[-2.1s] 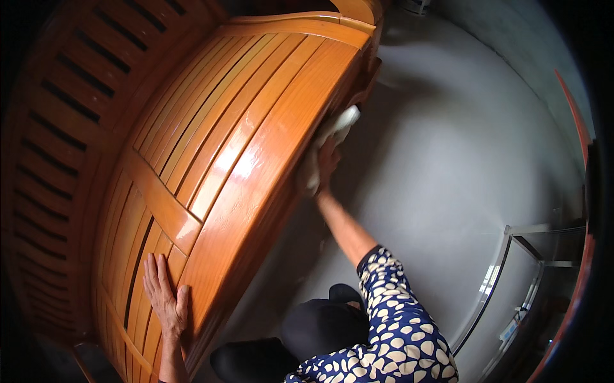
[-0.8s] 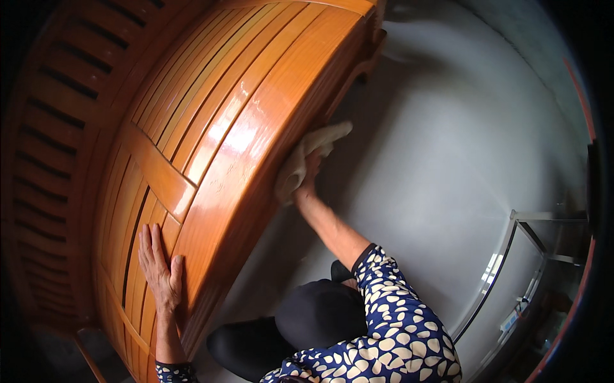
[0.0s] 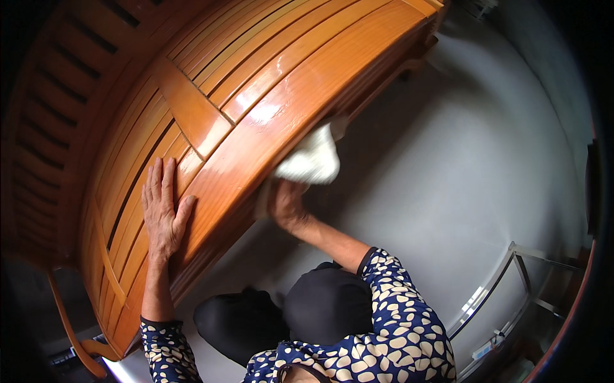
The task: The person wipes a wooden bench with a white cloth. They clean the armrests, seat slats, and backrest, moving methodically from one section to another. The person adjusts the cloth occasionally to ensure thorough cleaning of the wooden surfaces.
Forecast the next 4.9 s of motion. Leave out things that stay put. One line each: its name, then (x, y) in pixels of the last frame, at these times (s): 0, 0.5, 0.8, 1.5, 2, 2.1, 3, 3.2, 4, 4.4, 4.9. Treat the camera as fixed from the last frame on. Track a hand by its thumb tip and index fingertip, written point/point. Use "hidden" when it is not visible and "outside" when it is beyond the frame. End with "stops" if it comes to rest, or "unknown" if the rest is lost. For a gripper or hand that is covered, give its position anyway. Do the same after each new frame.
white cleaning cloth: (307, 160) (350, 122) (335, 139) (373, 108) (304, 81) (292, 88) (207, 138) (203, 100) (177, 171) (170, 161) (137, 274)
right hand: (275, 178)/(281, 160) (337, 130)/(347, 118) (317, 150)/(325, 136) (371, 101)/(373, 91) (307, 104)/(300, 79) (294, 107)/(280, 83) (206, 138)/(185, 129) (189, 100)/(183, 93) (177, 171)/(159, 167) (162, 159)/(150, 152) (133, 289)/(125, 280)

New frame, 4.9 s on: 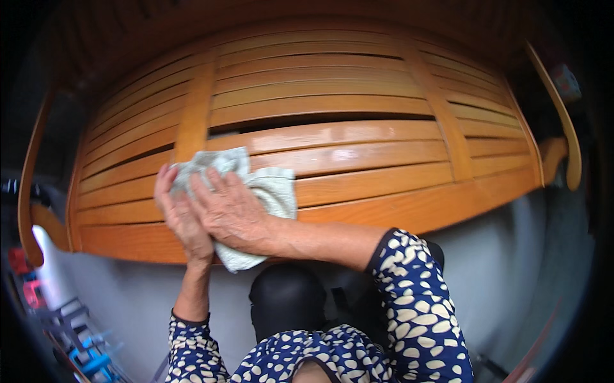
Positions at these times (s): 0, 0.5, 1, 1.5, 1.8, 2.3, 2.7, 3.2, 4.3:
white cleaning cloth: (235, 196) (430, 162) (302, 116) (217, 98) (199, 124) (213, 221) (227, 184) (285, 73) (404, 63)
left hand: (179, 192)/(177, 169) (243, 198)/(225, 170) (254, 200)/(232, 170) (263, 201)/(228, 164) (258, 199)/(222, 165) (290, 273)/(285, 264) (212, 215)/(181, 189) (234, 161)/(211, 131) (227, 172)/(211, 146)
right hand: (210, 210)/(202, 190) (429, 151)/(430, 128) (291, 109)/(280, 96) (203, 95)/(193, 88) (189, 126)/(173, 124) (232, 252)/(211, 246) (215, 198)/(205, 190) (280, 62)/(276, 53) (404, 55)/(401, 45)

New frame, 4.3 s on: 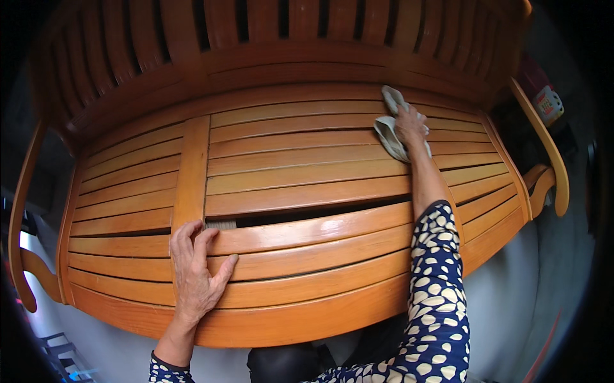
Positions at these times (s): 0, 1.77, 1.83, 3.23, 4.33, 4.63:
white cleaning cloth: (397, 126) (396, 142) (391, 138) (439, 147) (453, 143) (429, 175)
left hand: (231, 259)/(214, 233) (407, 218)/(395, 184) (406, 222)/(395, 188) (401, 217)/(389, 185) (398, 218)/(390, 185) (396, 213)/(387, 181)
right hand: (397, 118)/(394, 107) (391, 143)/(379, 134) (388, 128)/(376, 118) (436, 146)/(426, 138) (450, 137)/(444, 126) (426, 171)/(414, 162)

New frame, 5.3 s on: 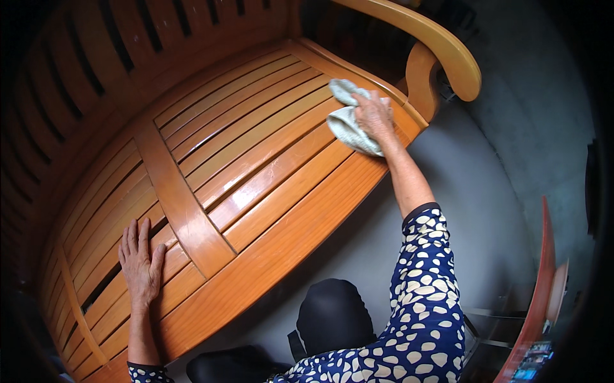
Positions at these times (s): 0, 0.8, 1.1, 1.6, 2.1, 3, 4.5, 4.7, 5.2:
white cleaning cloth: (355, 119) (251, 224) (186, 249) (139, 175) (113, 261) hidden (51, 126) (78, 159) (43, 65)
left hand: (162, 246)/(143, 222) (154, 248)/(137, 229) (112, 300)/(96, 288) (107, 320)/(88, 311) (114, 323)/(97, 316) (124, 328)/(106, 321) stops
right hand: (359, 110)/(352, 97) (253, 222)/(227, 206) (183, 242)/(162, 241) (135, 172)/(131, 161) (113, 262)/(102, 263) unknown

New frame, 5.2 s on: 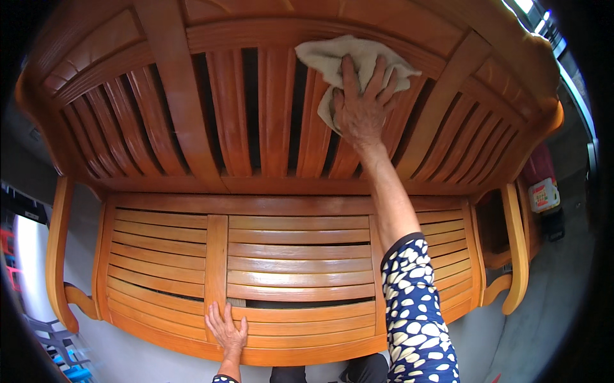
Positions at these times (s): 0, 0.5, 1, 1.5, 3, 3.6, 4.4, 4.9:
white cleaning cloth: (355, 77) (334, 182) (391, 86) (363, 167) (310, 141) (297, 49) (228, 59) (242, 176)
right hand: (347, 94)/(348, 64) (332, 193)/(330, 179) (382, 102)/(396, 78) (358, 184)/(359, 165) (302, 152)/(293, 142) (282, 76)/(273, 49) (227, 81)/(205, 61) (237, 191)/(230, 188)

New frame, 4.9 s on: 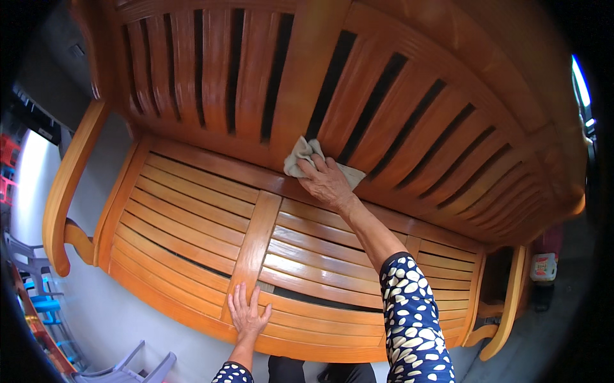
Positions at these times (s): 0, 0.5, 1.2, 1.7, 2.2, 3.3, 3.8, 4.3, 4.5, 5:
white cleaning cloth: (317, 165) (434, 65) (418, 14) (521, 125) (501, 95) (550, 154) (552, 201) (536, 184) (536, 176) (521, 218)
right hand: (306, 178)/(300, 173) (437, 77)/(437, 62) (419, 27)/(414, 8) (521, 130)/(524, 122) (493, 96)/(497, 93) (545, 154)/(553, 152) (557, 193)/(558, 196) (526, 173)/(533, 170) (526, 179)/(540, 179) (517, 215)/(525, 216)

